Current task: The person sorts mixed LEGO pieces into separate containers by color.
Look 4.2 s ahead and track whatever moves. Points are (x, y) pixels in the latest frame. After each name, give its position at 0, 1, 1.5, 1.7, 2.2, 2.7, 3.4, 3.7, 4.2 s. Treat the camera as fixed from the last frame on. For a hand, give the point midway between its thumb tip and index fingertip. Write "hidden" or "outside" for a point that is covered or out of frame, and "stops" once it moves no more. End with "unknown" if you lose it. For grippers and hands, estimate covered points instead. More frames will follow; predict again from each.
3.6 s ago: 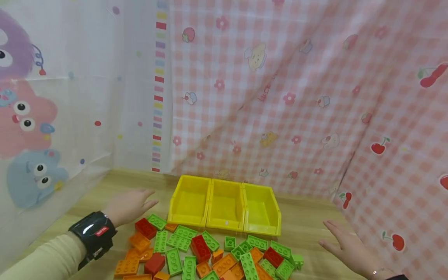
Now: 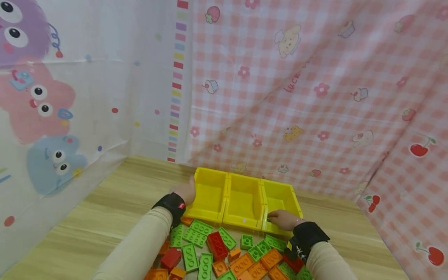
green 2x4 building brick: hidden (299, 249) (302, 244) (295, 228) (273, 213) (272, 215) stops

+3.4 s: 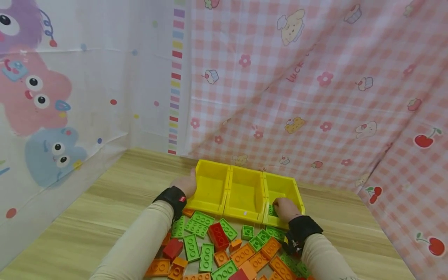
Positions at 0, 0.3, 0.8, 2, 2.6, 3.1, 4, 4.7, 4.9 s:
green 2x4 building brick: (288, 261) (288, 261) (288, 261) (281, 245) (274, 197) (272, 198) (273, 203) stops
green 2x4 building brick: (303, 268) (303, 268) (303, 268) (303, 268) (303, 268) (303, 268) (303, 268) (289, 264) (287, 265)
right hand: (271, 202) (273, 204) (270, 239) (273, 236) (272, 194) (264, 198) (270, 200) (277, 258) (274, 261)

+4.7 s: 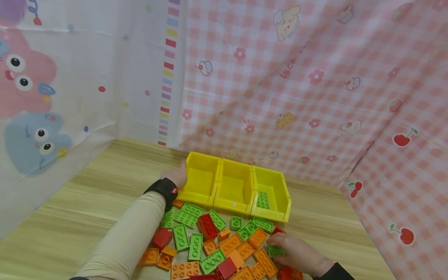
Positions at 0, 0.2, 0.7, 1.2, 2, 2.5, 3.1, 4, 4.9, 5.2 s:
green 2x4 building brick: (277, 251) (275, 251) (276, 233) (274, 192) (263, 188) stops
right hand: (264, 248) (261, 250) (267, 230) (273, 193) (262, 186) (261, 187) (259, 190) (263, 219) (271, 234) (270, 228)

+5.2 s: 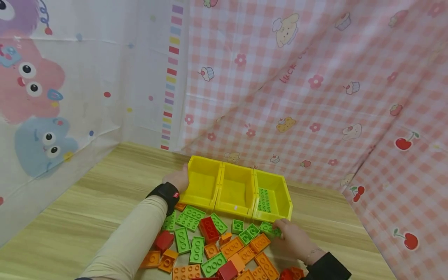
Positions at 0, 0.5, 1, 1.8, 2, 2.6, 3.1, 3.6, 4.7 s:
green 2x4 building brick: (270, 229) (278, 211) (279, 205) (271, 199) (271, 199) (271, 198) (275, 207) stops
right hand: (271, 231) (275, 207) (274, 198) (269, 202) (270, 203) (270, 198) (283, 202) (269, 219) (202, 267)

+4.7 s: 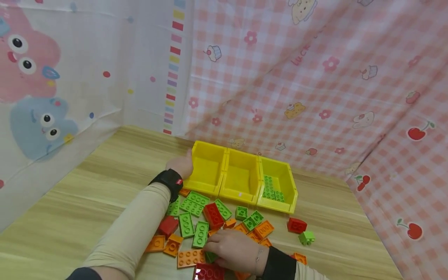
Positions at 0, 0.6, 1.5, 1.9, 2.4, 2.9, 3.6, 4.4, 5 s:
green 2x4 building brick: (211, 255) (224, 234) (281, 180) (277, 184) stops
green 2x4 building brick: (174, 207) (174, 207) (174, 207) (174, 207) (174, 207) (174, 207) (174, 207) (179, 207) (192, 193)
left hand: (191, 151) (191, 153) (191, 153) (190, 152) (190, 152) (191, 153) (193, 158) (179, 202) (191, 194)
right hand: (208, 253) (220, 231) (278, 178) (275, 177) (275, 182) (277, 179) (284, 177) stops

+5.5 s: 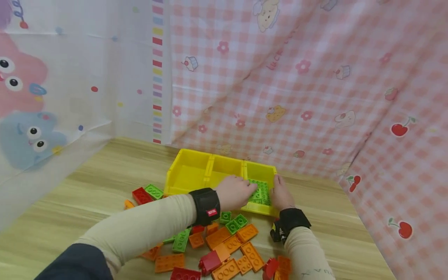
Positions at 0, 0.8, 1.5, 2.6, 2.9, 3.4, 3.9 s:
green 2x4 building brick: hidden hidden hidden (168, 235) (169, 236) (187, 220) (257, 190)
left hand: (248, 190) (252, 196) (250, 198) (171, 226) (170, 230) (189, 220) (254, 188)

